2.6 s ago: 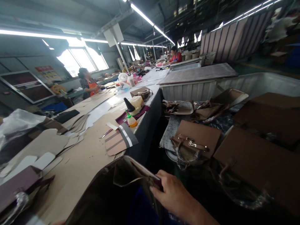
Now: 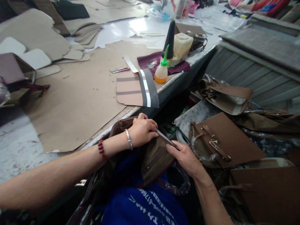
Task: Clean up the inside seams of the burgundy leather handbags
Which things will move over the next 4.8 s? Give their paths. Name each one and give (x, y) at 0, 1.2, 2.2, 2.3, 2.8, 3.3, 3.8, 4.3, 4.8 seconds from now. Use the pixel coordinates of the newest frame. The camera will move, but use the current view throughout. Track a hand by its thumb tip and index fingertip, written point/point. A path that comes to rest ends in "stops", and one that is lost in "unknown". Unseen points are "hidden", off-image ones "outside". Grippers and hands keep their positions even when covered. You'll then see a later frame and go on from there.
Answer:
left hand: (158, 134)/(157, 136) (155, 128)/(153, 131) (149, 124)/(144, 127) (150, 124)/(145, 127) (151, 123)/(146, 127) (152, 122)/(147, 126) (152, 123)/(148, 127) (157, 124)/(153, 127) (156, 125)/(151, 128)
right hand: (167, 145)/(163, 148) (168, 144)/(164, 137) (166, 142)/(168, 149) (166, 142)/(168, 149) (167, 141)/(164, 142) (159, 136)/(164, 142) (160, 139)/(162, 139) (171, 156)/(169, 145) (159, 128)/(158, 131)

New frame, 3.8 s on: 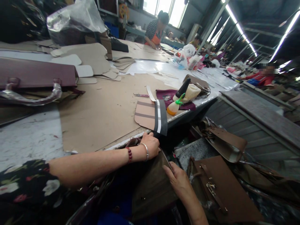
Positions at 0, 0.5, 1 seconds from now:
right hand: (164, 167)/(165, 168) (174, 188)/(172, 176) (164, 155)/(162, 158)

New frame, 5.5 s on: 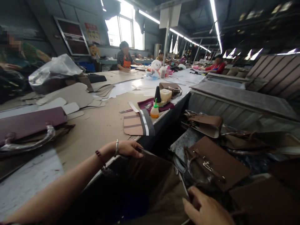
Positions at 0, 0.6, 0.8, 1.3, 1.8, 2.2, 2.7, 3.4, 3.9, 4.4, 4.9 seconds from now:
olive handbag with burgundy leather flap: (148, 191) (141, 177) (138, 174) (139, 172) (142, 170) (144, 168) (143, 169) (144, 171) (149, 172) stops
left hand: (144, 158)/(145, 159) (139, 152)/(140, 154) (136, 150)/(138, 152) (138, 149)/(140, 150) (142, 147)/(141, 152) (145, 146)/(143, 151) (146, 147)/(146, 151) (148, 147)/(146, 152) (148, 147)/(146, 152) (149, 148)/(147, 152) (155, 152)/(152, 156)
right hand: (187, 197)/(187, 188) (154, 154)/(153, 152) (152, 155)/(151, 153) (151, 150)/(149, 153) (150, 151)/(151, 155) (149, 150)/(152, 154) (151, 147)/(153, 153) (151, 147)/(154, 152) (160, 150)/(161, 152) (160, 149)/(158, 151) (158, 151)/(157, 152)

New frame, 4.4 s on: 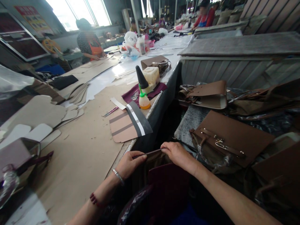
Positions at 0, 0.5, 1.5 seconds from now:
left hand: (148, 157)/(148, 160) (157, 159)/(155, 163) (156, 160)/(155, 165)
right hand: (162, 150)/(161, 152) (161, 154)/(160, 156) (172, 156)/(175, 156)

